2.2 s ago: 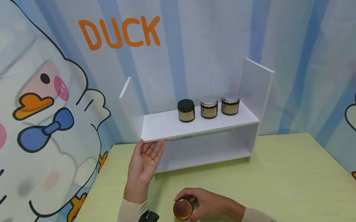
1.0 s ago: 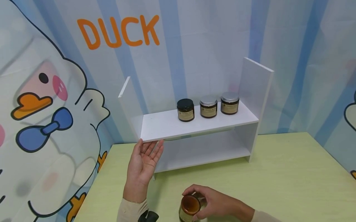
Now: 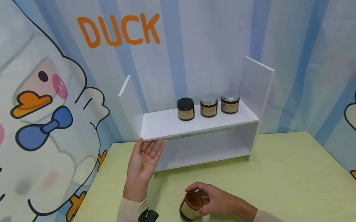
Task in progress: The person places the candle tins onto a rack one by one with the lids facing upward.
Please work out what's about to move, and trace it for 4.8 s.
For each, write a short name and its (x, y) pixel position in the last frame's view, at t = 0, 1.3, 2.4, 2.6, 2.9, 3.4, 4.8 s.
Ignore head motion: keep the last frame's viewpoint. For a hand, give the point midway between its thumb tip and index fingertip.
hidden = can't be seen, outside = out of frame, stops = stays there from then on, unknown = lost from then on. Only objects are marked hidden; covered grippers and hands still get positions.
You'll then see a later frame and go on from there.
amber candle jar with black lid: (191, 205) (195, 205) (195, 205) (195, 206) (195, 206) (196, 205) (198, 196)
right hand: (189, 193) (194, 192) (194, 193) (194, 192) (195, 193) (196, 192) (195, 188)

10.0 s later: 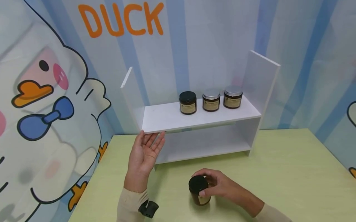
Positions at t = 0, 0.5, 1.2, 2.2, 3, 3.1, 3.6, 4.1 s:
amber candle jar with black lid: (200, 190) (200, 187) (202, 180) (202, 165) (199, 148) (198, 146) (195, 142) (190, 134)
right hand: (195, 178) (196, 175) (198, 169) (199, 156) (196, 142) (195, 142) (192, 138) (187, 130)

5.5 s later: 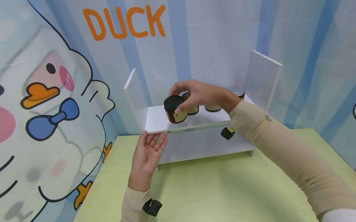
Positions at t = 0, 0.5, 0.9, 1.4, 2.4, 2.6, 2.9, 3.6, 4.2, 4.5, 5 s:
amber candle jar with black lid: (176, 109) (172, 107) (169, 105) (166, 104) (163, 106) (163, 105) (164, 103) (164, 104) (165, 104) stops
right hand: (173, 106) (169, 104) (167, 103) (164, 101) stops

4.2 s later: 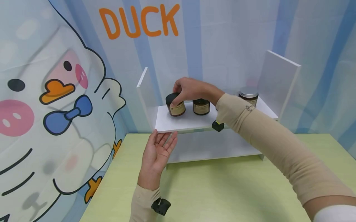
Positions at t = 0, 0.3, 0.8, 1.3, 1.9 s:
right hand: (173, 101) (173, 101) (174, 102) (174, 100) (176, 90)

